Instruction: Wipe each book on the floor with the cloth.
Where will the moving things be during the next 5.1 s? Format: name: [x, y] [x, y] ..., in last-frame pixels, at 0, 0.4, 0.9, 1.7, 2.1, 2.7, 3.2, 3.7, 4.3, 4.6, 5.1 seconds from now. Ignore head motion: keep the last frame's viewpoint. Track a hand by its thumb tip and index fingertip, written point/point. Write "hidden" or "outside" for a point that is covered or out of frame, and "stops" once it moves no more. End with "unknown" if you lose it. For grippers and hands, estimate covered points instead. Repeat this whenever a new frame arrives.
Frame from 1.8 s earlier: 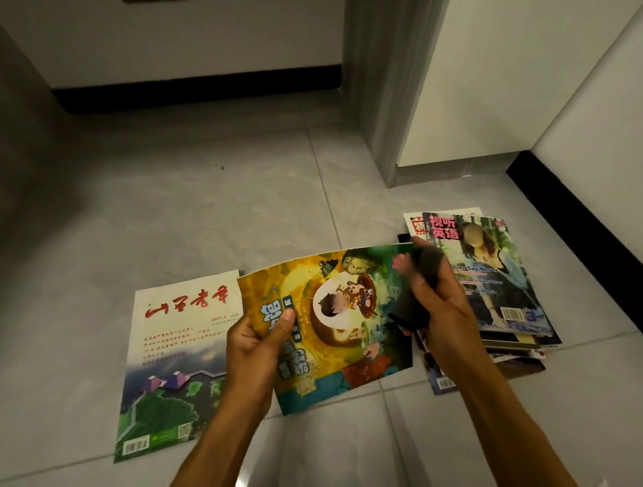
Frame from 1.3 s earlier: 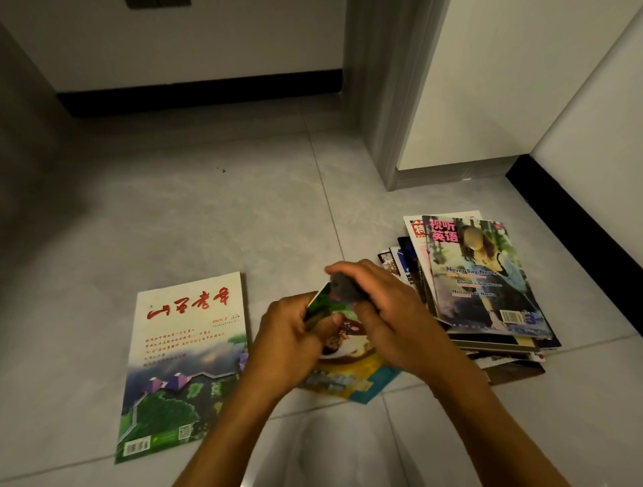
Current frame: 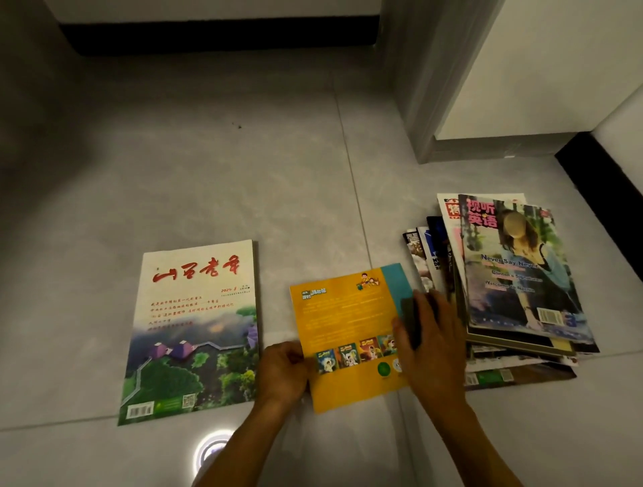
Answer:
gray and blue cloth: [413, 319] [380, 321] [385, 281] [347, 358] [336, 368] [428, 330] [445, 292] [357, 407] [481, 351] [426, 375] [331, 393]
yellow and teal children's book: [357, 336] [360, 338] [359, 342] [363, 339] [365, 336] [335, 297] [341, 292] [337, 269] [511, 269] stops
left hand: [311, 362]/[316, 356] [312, 356]/[313, 356] [313, 360]/[310, 360] [308, 362]/[311, 361] [305, 359]/[315, 359] [301, 329]/[307, 318] [314, 315]/[304, 303] [328, 304]/[327, 312] [328, 337]/[341, 328] [251, 319]/[244, 306] [178, 356]/[135, 362]
right hand: [396, 322]/[419, 298] [380, 347]/[382, 315] [383, 302]/[390, 273] [345, 371]/[332, 344] [310, 415]/[316, 359] [406, 327]/[405, 286] [439, 296]/[447, 267] [363, 335]/[364, 325] [516, 309]/[513, 302] [444, 334]/[425, 340] [340, 353]/[335, 348]

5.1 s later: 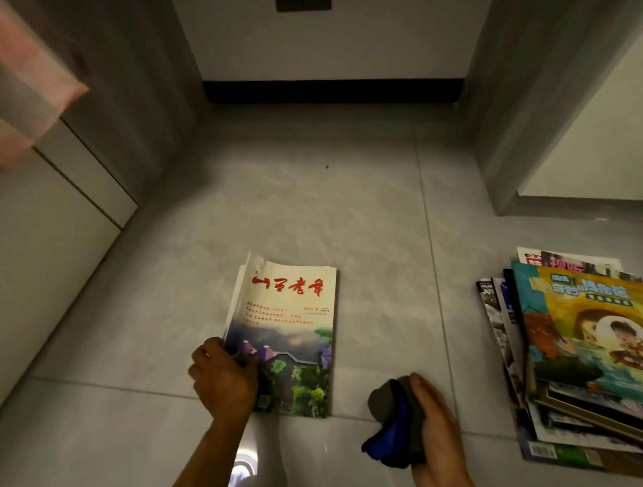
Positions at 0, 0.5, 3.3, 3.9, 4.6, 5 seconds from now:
gray and blue cloth: [394, 422] [439, 334] [380, 352] [434, 344] [400, 421] [407, 410]
white and green magazine with red title: [283, 336] [403, 357] [424, 360] [419, 358] [426, 361] [426, 361]
left hand: [258, 354]/[224, 352] [364, 371]/[362, 345] [387, 396]/[358, 338] [395, 381]/[380, 360] [377, 378]/[378, 346] [379, 385]/[377, 348]
right hand: [407, 383]/[401, 378] [427, 350]/[434, 327] [368, 395]/[357, 350] [436, 386]/[427, 349] [378, 440]/[359, 431] [392, 437]/[372, 413]

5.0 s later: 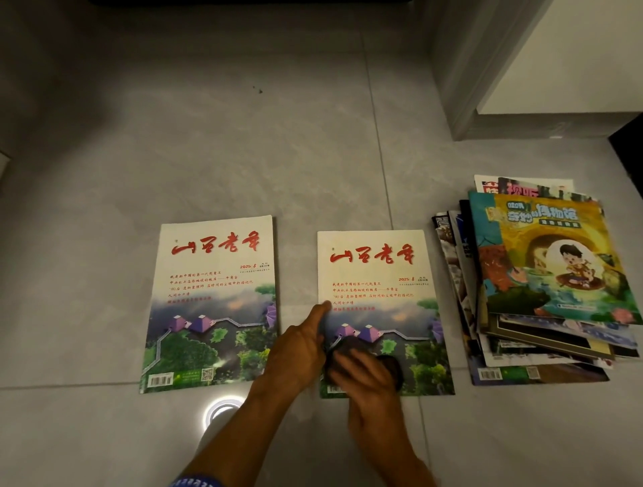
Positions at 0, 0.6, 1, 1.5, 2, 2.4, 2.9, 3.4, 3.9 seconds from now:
gray and blue cloth: [362, 359] [343, 275] [406, 277] [408, 243] [409, 358] [408, 306] [397, 251] [439, 267] [459, 315]
white and green magazine with red title: [380, 309] [376, 309] [376, 312] [377, 311] [378, 312] [375, 279] [364, 309] [393, 302] [387, 266]
left hand: [332, 338]/[329, 301] [344, 352]/[324, 304] [339, 355]/[323, 300] [342, 357]/[327, 299] [354, 357]/[332, 331] [339, 317]/[337, 301] [358, 290]/[362, 293] [364, 302]/[394, 311] [416, 336]/[442, 295]
right hand: [348, 388]/[327, 368] [344, 297]/[322, 281] [401, 296]/[385, 276] [409, 274]/[393, 255] [400, 383]/[389, 358] [401, 313]/[409, 283] [418, 269]/[407, 234] [450, 301]/[435, 265] [478, 267]/[455, 248]

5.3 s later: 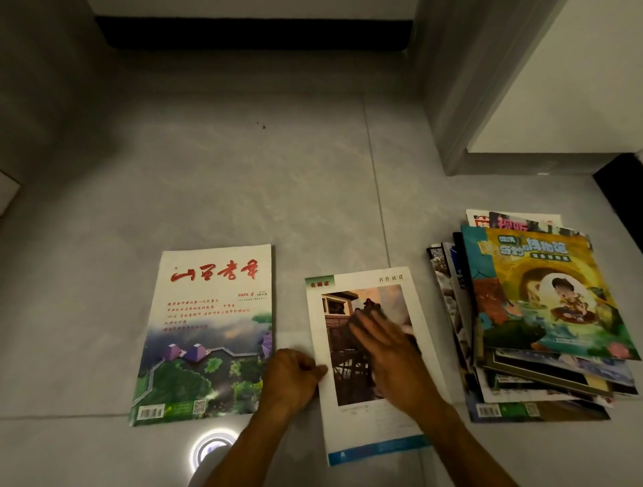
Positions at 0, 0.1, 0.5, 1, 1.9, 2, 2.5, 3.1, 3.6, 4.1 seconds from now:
gray and blue cloth: [370, 326] [406, 310] [393, 284] [389, 283] [424, 359] [416, 380] [346, 334] [414, 383] [385, 338] hidden
white and green magazine with red title: [374, 359] [369, 355] [372, 359] [372, 357] [371, 353] [371, 356] [370, 354] [375, 358] [372, 354] [387, 359]
left hand: [326, 364]/[320, 369] [325, 362]/[318, 366] [326, 363]/[320, 368] [324, 358]/[316, 364] [325, 359]/[318, 363] [325, 362]/[318, 366] [325, 365]/[317, 369] [325, 361]/[317, 367] [392, 373]/[381, 363] [320, 314]/[308, 289]
right hand: [374, 356]/[366, 311] [386, 335]/[393, 289] [384, 310]/[379, 271] [378, 306]/[372, 270] [407, 382]/[414, 347] [366, 412]/[382, 371] [344, 356]/[323, 330] [395, 421]/[394, 373] [378, 299]/[376, 276] [419, 355]/[413, 308]

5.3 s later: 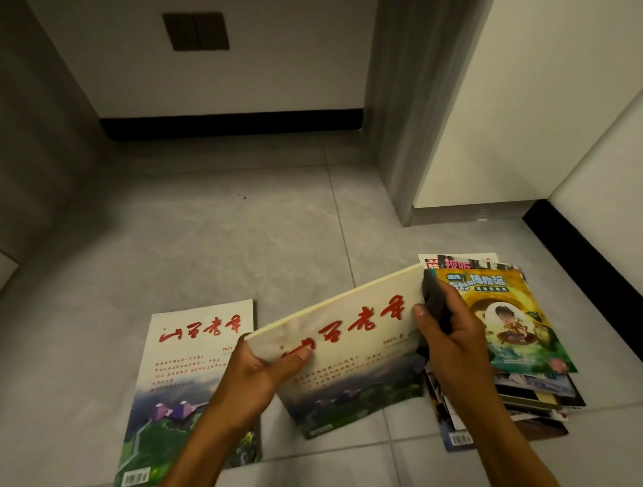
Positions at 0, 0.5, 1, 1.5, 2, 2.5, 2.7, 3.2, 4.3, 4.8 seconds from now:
gray and blue cloth: [432, 306] [343, 302] [472, 303] [391, 294] [414, 394] [475, 401] [475, 414] [374, 443] [370, 377] [362, 373]
white and green magazine with red title: [347, 351] [329, 347] [353, 348] [347, 332] [317, 349] [485, 274] [497, 310] [485, 312] stops
white and green magazine with red title: [191, 387] [191, 387] [191, 387] [191, 387] [191, 387] [191, 387] [191, 387] [195, 385] [343, 400] [330, 397]
left hand: [318, 350]/[307, 333] [337, 325]/[334, 321] [303, 336]/[293, 327] [347, 323]/[345, 319] [323, 302]/[329, 295] [319, 323]/[309, 302] [286, 349]/[278, 337] [196, 401]/[132, 409] [319, 411]/[312, 389] [296, 366]/[310, 383]
right hand: [417, 305]/[422, 281] [353, 328]/[349, 278] [461, 309]/[464, 285] [384, 306]/[378, 271] [390, 378]/[383, 366] [493, 351]/[485, 359] [494, 361]/[469, 375] [374, 404]/[363, 404] [358, 387]/[373, 363] [351, 416]/[351, 361]

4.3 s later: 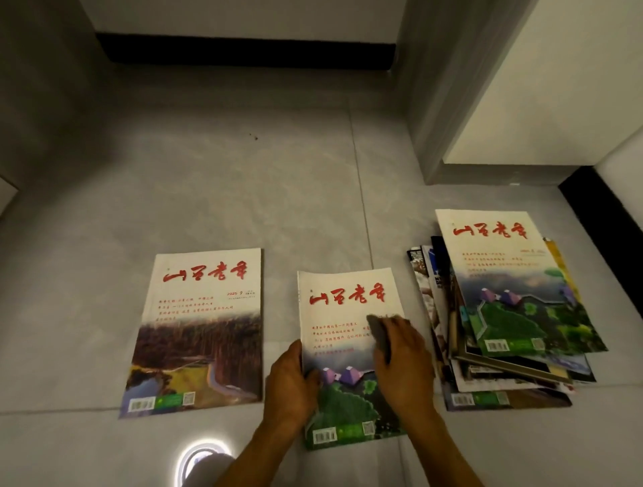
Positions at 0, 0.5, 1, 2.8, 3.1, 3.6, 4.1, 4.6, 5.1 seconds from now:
gray and blue cloth: [380, 335] [370, 331] [374, 340] [327, 348] [329, 297] [314, 300] [348, 290] [325, 354] [332, 340]
white and green magazine with red title: [354, 356] [331, 349] [306, 316] [340, 337] [334, 329] stops
left hand: [325, 364]/[319, 343] [305, 319]/[318, 336] [323, 323]/[301, 296] [305, 359]/[294, 306] [330, 348]/[301, 312] [312, 353]/[294, 310] [309, 353]/[299, 300] [306, 335]/[305, 317] [299, 319]/[302, 322]
right hand: [367, 345]/[384, 322] [355, 370]/[360, 319] [381, 359]/[363, 320] [316, 411]/[302, 342] [322, 321]/[315, 283] [330, 314]/[318, 276] [341, 315]/[331, 283] [323, 389]/[295, 368] [337, 372]/[312, 339]

